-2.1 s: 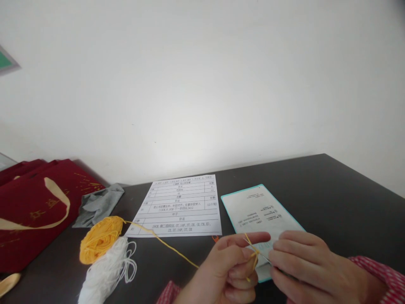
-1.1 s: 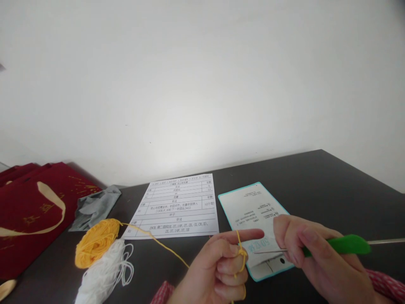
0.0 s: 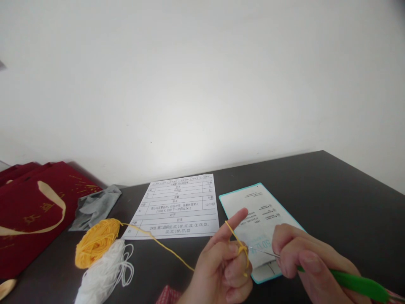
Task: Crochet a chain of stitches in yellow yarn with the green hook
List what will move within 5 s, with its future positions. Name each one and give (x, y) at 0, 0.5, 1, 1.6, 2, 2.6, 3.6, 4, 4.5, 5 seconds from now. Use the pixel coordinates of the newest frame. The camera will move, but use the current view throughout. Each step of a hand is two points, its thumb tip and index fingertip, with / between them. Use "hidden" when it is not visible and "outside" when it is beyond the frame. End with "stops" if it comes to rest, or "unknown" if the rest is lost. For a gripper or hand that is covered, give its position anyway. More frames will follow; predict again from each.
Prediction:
green crochet hook: (348, 283) (350, 286) (347, 285) (344, 285) (337, 291) (294, 233) (303, 221) (285, 223) (299, 232) (307, 224)
yellow yarn with crochet chain: (243, 247) (242, 248) (243, 249) (244, 251) (245, 252) (240, 239) (255, 260) (245, 246) (245, 245) (259, 262)
left hand: (239, 245)/(245, 211) (242, 243)/(249, 217) (242, 245)/(252, 219) (243, 247)/(255, 221) (244, 249)/(257, 222) (238, 236)/(247, 215) (250, 265)/(250, 216) (247, 250)/(248, 210) (248, 250)/(252, 213) (255, 264)/(261, 220)
right hand: (304, 258)/(297, 286) (303, 260)/(293, 286) (305, 262)/(294, 285) (302, 263)/(292, 286) (293, 268)/(288, 292) (267, 213)/(268, 250) (269, 209)/(285, 255) (259, 207)/(267, 243) (268, 214)/(270, 253) (274, 212)/(289, 259)

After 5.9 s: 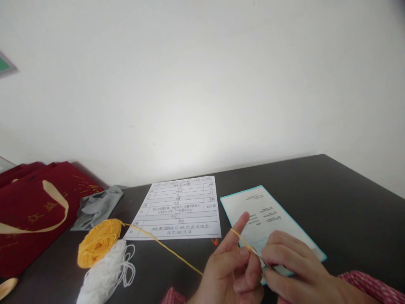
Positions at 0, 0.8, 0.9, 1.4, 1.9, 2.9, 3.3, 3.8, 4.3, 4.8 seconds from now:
green crochet hook: (268, 266) (293, 292) (298, 296) (305, 237) (291, 228) (339, 297) (326, 244) (302, 226) (289, 237) (294, 239)
yellow yarn with crochet chain: (249, 248) (248, 245) (250, 245) (249, 257) (245, 244) (250, 253) (251, 260) (246, 250) (244, 246) (246, 249)
left hand: (248, 252)/(250, 215) (249, 248)/(248, 214) (250, 247)/(249, 217) (247, 256)/(261, 238) (245, 244)/(255, 224) (246, 259)/(268, 244) (243, 264)/(273, 253) (245, 252)/(264, 242) (249, 252)/(241, 213) (253, 255)/(242, 211)
right hand: (277, 297)/(271, 293) (279, 302)/(261, 281) (274, 288)/(263, 284) (272, 223)/(286, 264) (268, 211)/(271, 249) (312, 295)/(295, 301) (291, 230)/(297, 276) (275, 211)/(278, 253) (264, 221)/(260, 252) (266, 222)/(264, 255)

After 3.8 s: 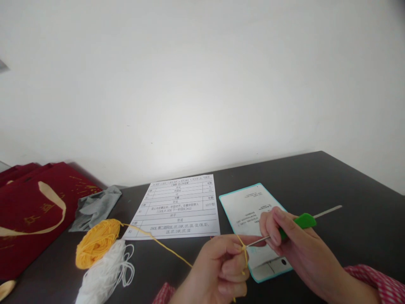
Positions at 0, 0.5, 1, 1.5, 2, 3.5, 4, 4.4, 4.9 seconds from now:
green crochet hook: (300, 223) (287, 234) (292, 236) (285, 220) (301, 221) (307, 228) (305, 269) (263, 257) (355, 290)
yellow yarn with crochet chain: (244, 248) (243, 244) (245, 247) (253, 255) (257, 261) (255, 257) (247, 243) (253, 251) (256, 266)
left hand: (243, 250)/(262, 240) (248, 250)/(239, 211) (252, 253)/(241, 209) (251, 256)/(255, 215) (252, 267)/(259, 218) (254, 255)/(271, 244) (249, 242)/(250, 218) (250, 256)/(268, 241) (250, 269)/(285, 264)
right hand: (273, 209)/(277, 250) (262, 219)/(259, 250) (264, 220)/(263, 253) (259, 210)/(272, 248) (274, 214)/(286, 260) (274, 215)/(291, 259) (261, 248)/(261, 273) (274, 298)/(271, 285) (316, 274)/(312, 300)

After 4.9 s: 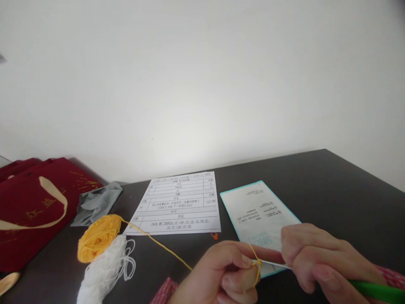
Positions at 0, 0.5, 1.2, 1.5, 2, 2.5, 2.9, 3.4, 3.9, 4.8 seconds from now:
green crochet hook: (362, 289) (348, 249) (339, 239) (320, 229) (346, 245) (315, 221) (323, 225) (338, 238) (344, 236) (342, 240)
yellow yarn with crochet chain: (258, 263) (264, 276) (266, 283) (266, 285) (268, 288) (264, 277) (262, 264) (259, 260) (258, 258) (257, 255)
left hand: (251, 265)/(287, 260) (252, 276)/(293, 284) (252, 281)/(303, 296) (257, 287)/(308, 298) (256, 287)/(307, 303) (257, 276)/(301, 282) (264, 267)/(296, 273) (260, 261)/(286, 279) (261, 261)/(287, 261) (257, 256)/(284, 258)
right hand: (322, 272)/(315, 297) (306, 232)/(315, 286) (302, 227)/(317, 287) (284, 215)/(303, 273) (302, 230)/(320, 288) (280, 209)/(297, 259) (286, 209)/(295, 260) (299, 217)/(300, 270) (303, 213)/(302, 264) (303, 217)/(300, 269)

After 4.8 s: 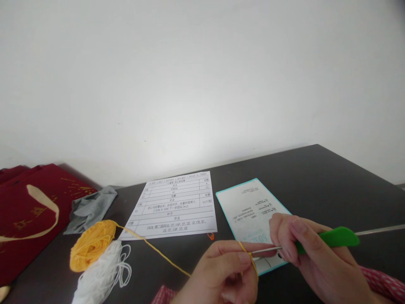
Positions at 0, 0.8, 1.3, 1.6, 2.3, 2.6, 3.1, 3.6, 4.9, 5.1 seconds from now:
green crochet hook: (332, 238) (322, 231) (313, 225) (304, 220) (328, 247) (294, 216) (290, 215) (298, 228) (275, 269) (267, 264)
yellow yarn with crochet chain: (251, 256) (252, 259) (252, 262) (251, 257) (249, 256) (249, 255) (249, 254) (245, 248) (239, 238) (242, 237)
left hand: (250, 257)/(278, 257) (252, 256)/(281, 261) (254, 263)/(278, 266) (254, 259)/(277, 263) (252, 255)/(272, 256) (253, 256)/(273, 255) (252, 255)/(272, 257) (253, 252)/(273, 261) (242, 243)/(250, 215) (240, 239)/(247, 211)
right hand: (294, 216)/(292, 269) (286, 213)/(289, 265) (279, 210)/(285, 260) (274, 206)/(282, 251) (285, 227)/(291, 274) (264, 202)/(274, 243) (260, 203)/(272, 241) (268, 212)/(270, 251) outside/(257, 281) (251, 267)/(252, 279)

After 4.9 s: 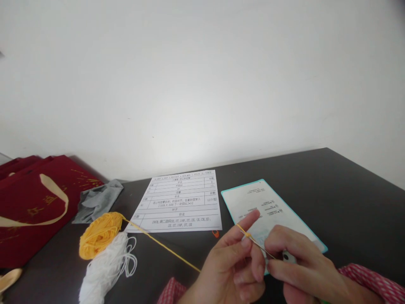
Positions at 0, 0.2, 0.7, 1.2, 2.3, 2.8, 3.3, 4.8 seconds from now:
green crochet hook: (285, 269) (276, 263) (328, 256) (302, 222) (274, 260) (369, 283) (382, 287) (373, 279)
yellow yarn with crochet chain: (247, 236) (250, 235) (259, 251) (253, 244) (251, 248) (260, 269) (262, 274) (266, 280)
left hand: (251, 241)/(259, 214) (249, 236)/(255, 210) (255, 247)/(270, 233) (252, 236)/(264, 228) (247, 255)/(269, 238) (247, 270)/(286, 268) (245, 270)/(287, 272) (279, 292)/outside
right hand: outside/(264, 279) (260, 265)/(259, 277) (281, 233)/(293, 269) (277, 207)/(282, 246) (314, 303)/(284, 285) (322, 270)/(318, 299) (328, 275)/outside (309, 258)/outside

